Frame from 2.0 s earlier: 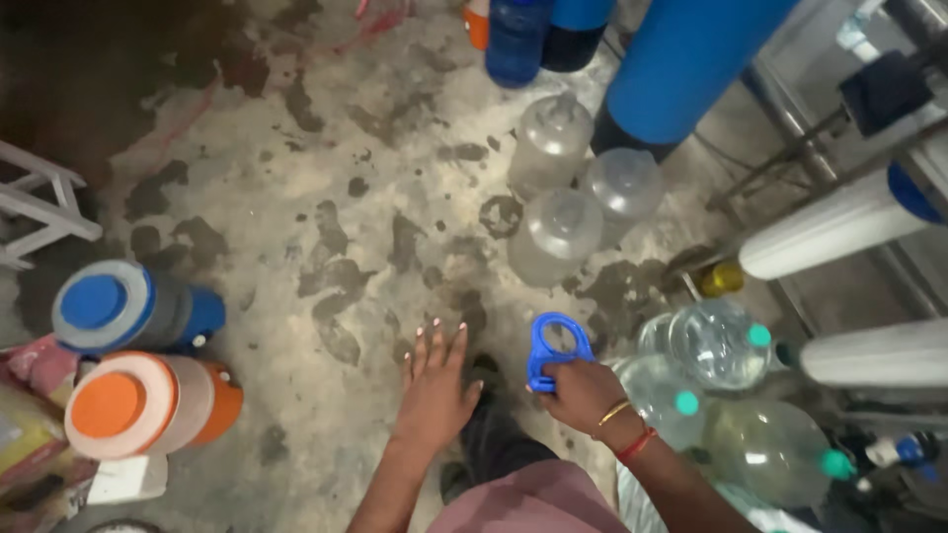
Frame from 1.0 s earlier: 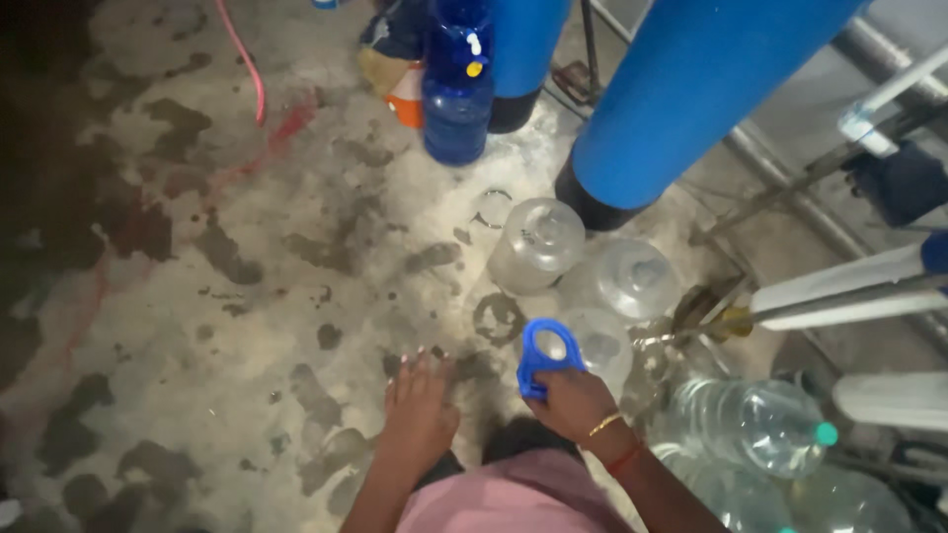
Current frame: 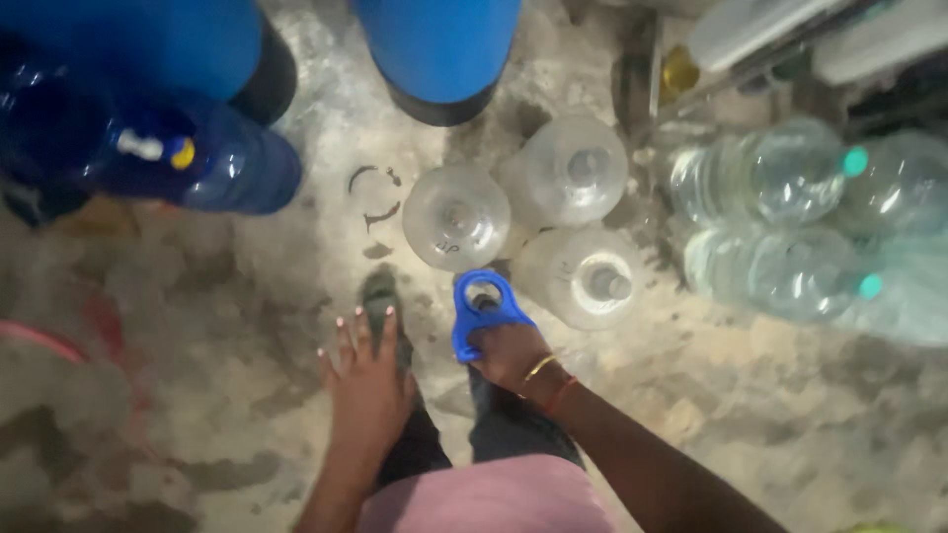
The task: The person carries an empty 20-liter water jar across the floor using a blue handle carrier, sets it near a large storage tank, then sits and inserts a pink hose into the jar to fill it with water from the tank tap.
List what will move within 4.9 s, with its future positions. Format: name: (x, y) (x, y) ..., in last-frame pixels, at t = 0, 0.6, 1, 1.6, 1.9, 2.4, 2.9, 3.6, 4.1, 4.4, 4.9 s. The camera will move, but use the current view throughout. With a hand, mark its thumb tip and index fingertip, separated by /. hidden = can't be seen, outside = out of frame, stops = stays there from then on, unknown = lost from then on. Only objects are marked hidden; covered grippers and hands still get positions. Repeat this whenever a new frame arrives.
blue plastic handle carrier: (486, 314) (465, 248) (463, 263) (482, 276) (489, 310) (526, 320) (548, 384) outside outside outside outside
clear 20-liter water jar: (456, 218) (456, 218) (456, 218) (458, 265) (467, 288) (506, 295) (532, 364) outside outside outside outside
left hand: (410, 374)/(387, 304) (381, 332)/(394, 274) (372, 348)/(384, 300) (370, 330)/(384, 280) (377, 336)/(394, 283) (397, 334)/(424, 279) (451, 350)/(494, 300) (607, 498)/(677, 480) outside outside outside
right hand: (469, 359)/(476, 348) (423, 267)/(437, 265) (420, 279)/(439, 278) (446, 298)/(462, 296) (452, 340)/(465, 326) (497, 358)/(494, 350) (513, 425)/(512, 401) outside outside outside outside

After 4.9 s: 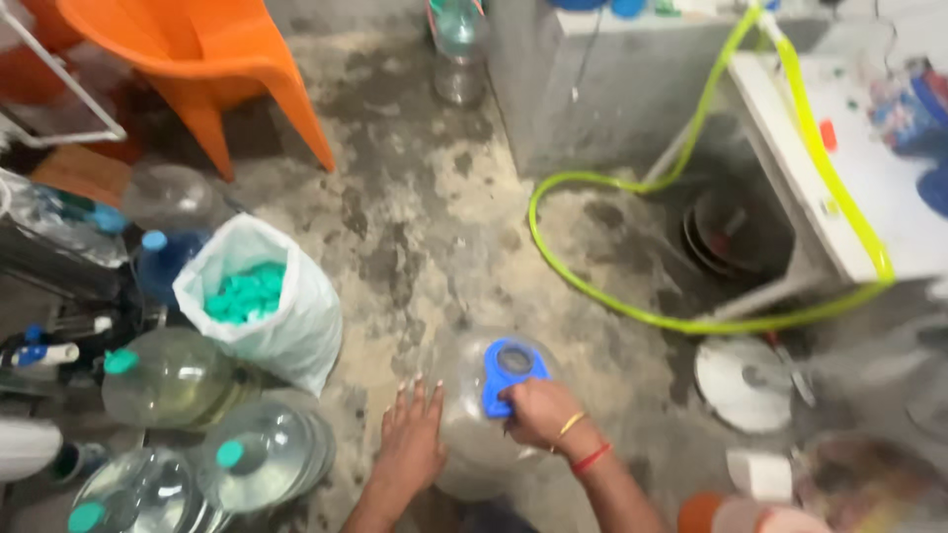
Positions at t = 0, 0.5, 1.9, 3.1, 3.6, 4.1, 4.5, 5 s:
blue plastic handle carrier: (514, 376) (529, 255) (486, 8) outside outside outside outside outside
clear 20-liter water jar: (486, 410) (512, 284) (465, 38) outside outside outside outside outside
left hand: (444, 443)/(438, 379) (465, 333)/(452, 280) (435, 87)/(422, 56) outside outside outside outside outside
right hand: (514, 419)/(507, 405) (529, 292)/(527, 286) (483, 26)/(484, 27) outside outside outside outside outside

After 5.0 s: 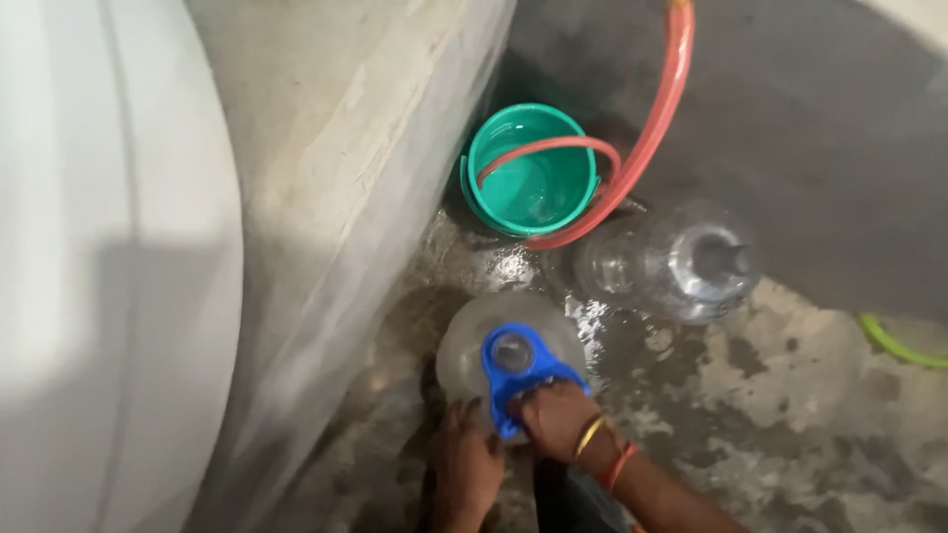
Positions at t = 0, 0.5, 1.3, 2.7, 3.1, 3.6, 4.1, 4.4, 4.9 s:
blue plastic handle carrier: (524, 376) (470, 297) (493, 331) (498, 322) (593, 380) (687, 424) outside outside outside
clear 20-liter water jar: (510, 360) (466, 280) (497, 290) (497, 290) (497, 290) (497, 290) hidden hidden hidden
left hand: (503, 423)/(477, 387) (484, 360)/(459, 301) (478, 363)/(445, 313) (482, 305)/(438, 264) (505, 409)/(505, 399) (649, 399)/(650, 399) (938, 504)/(913, 497) outside outside
right hand: (522, 430)/(516, 417) (437, 351)/(444, 321) (463, 376)/(464, 357) (478, 383)/(476, 362) (564, 457)/(565, 424) (642, 531)/(650, 478) outside outside outside

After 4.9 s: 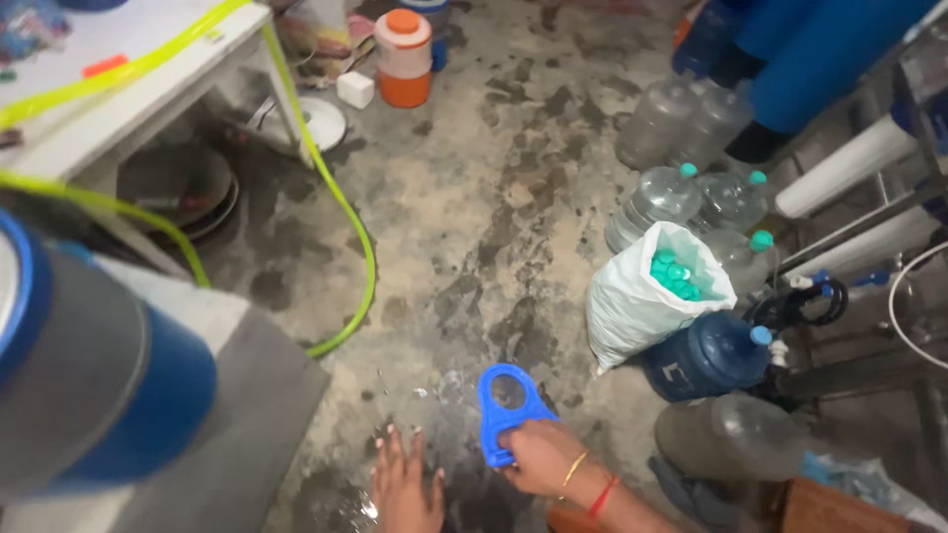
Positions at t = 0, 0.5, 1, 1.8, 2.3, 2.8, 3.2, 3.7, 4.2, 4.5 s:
blue plastic handle carrier: (512, 413) (569, 312) (634, 226) (633, 110) (652, 79) (661, 39) (661, 16) (674, 13) (664, 2) (644, 21)
left hand: (439, 471)/(415, 422) (497, 340)/(496, 291) (568, 235)/(569, 195) (561, 119)/(566, 90) (597, 61)/(603, 36) (603, 37)/(607, 17) (627, 0)/outside outside outside outside
right hand: (506, 470)/(512, 461) (550, 352)/(555, 348) (613, 248)/(617, 248) (609, 124)/(616, 127) (633, 87)/(637, 90) (642, 47)/(647, 50) (639, 18)/(644, 21) (654, 13)/(659, 17) outside/(649, 1) (628, 8)/(630, 14)

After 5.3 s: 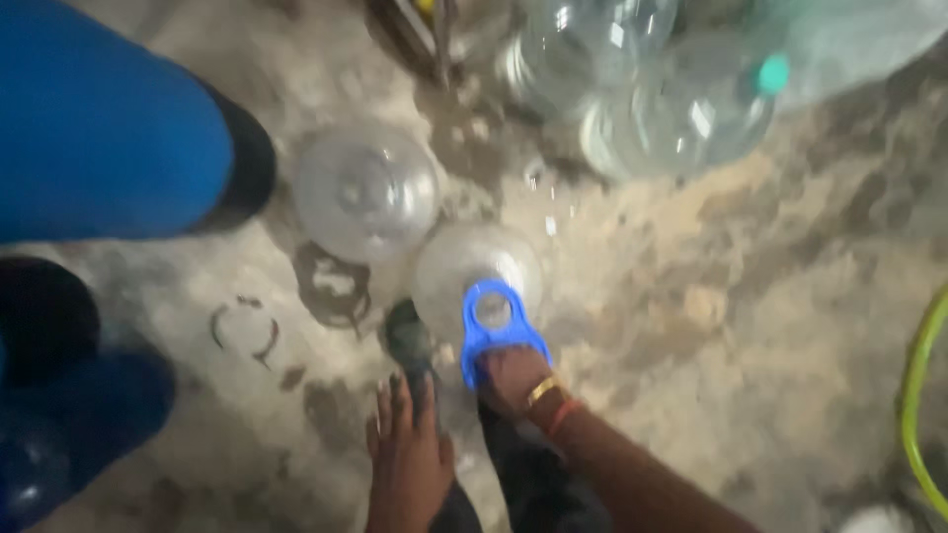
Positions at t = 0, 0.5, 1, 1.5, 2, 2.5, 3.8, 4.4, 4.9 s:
blue plastic handle carrier: (499, 332) (501, 336) (494, 335) (486, 338) (507, 339) (555, 367) (934, 461) outside outside
clear 20-liter water jar with black marking: (478, 275) (478, 275) (478, 275) (478, 275) (484, 299) (538, 340) (856, 463) outside outside
left hand: (446, 440)/(426, 372) (394, 327)/(397, 275) (369, 280)/(378, 229) (368, 279)/(371, 226) (360, 224)/(374, 181) (373, 260)/(389, 231) (780, 489)/(830, 406) outside outside
right hand: (480, 391)/(490, 369) (466, 375)/(474, 371) (454, 374)/(466, 370) (452, 374)/(463, 368) (478, 380)/(488, 376) (523, 406)/(528, 397) (879, 489)/(878, 472) outside outside

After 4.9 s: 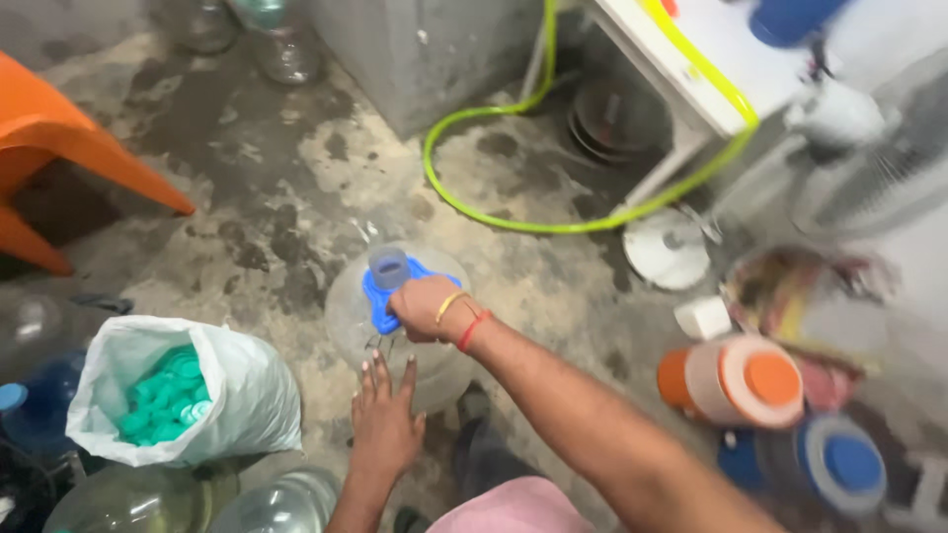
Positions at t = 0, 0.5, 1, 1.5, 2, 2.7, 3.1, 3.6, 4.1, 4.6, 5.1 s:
blue plastic handle carrier: (400, 289) (387, 211) (341, 136) (294, 82) (266, 37) outside outside outside outside (245, 25) (244, 49)
clear 20-liter water jar with black marking: (403, 323) (392, 243) (328, 149) (293, 100) (266, 51) outside outside outside outside (238, 15) (250, 43)
left hand: (421, 418)/(408, 356) (422, 324)/(404, 272) (356, 235)/(351, 193) (322, 179)/(311, 139) (302, 131)/(290, 97) (225, 83)/(221, 52) (194, 49)/(185, 26) (172, 31)/(173, 24) (159, 36)/(188, 27) (173, 50)/(208, 45) (184, 41)/(213, 43)
right hand: (416, 331)/(399, 325) (408, 238)/(394, 240) (353, 160)/(345, 166) (303, 103)/(296, 109) (281, 56)/(273, 64) (211, 14)/(209, 18) outside outside outside (215, 30)/(222, 32) (205, 46)/(214, 48)

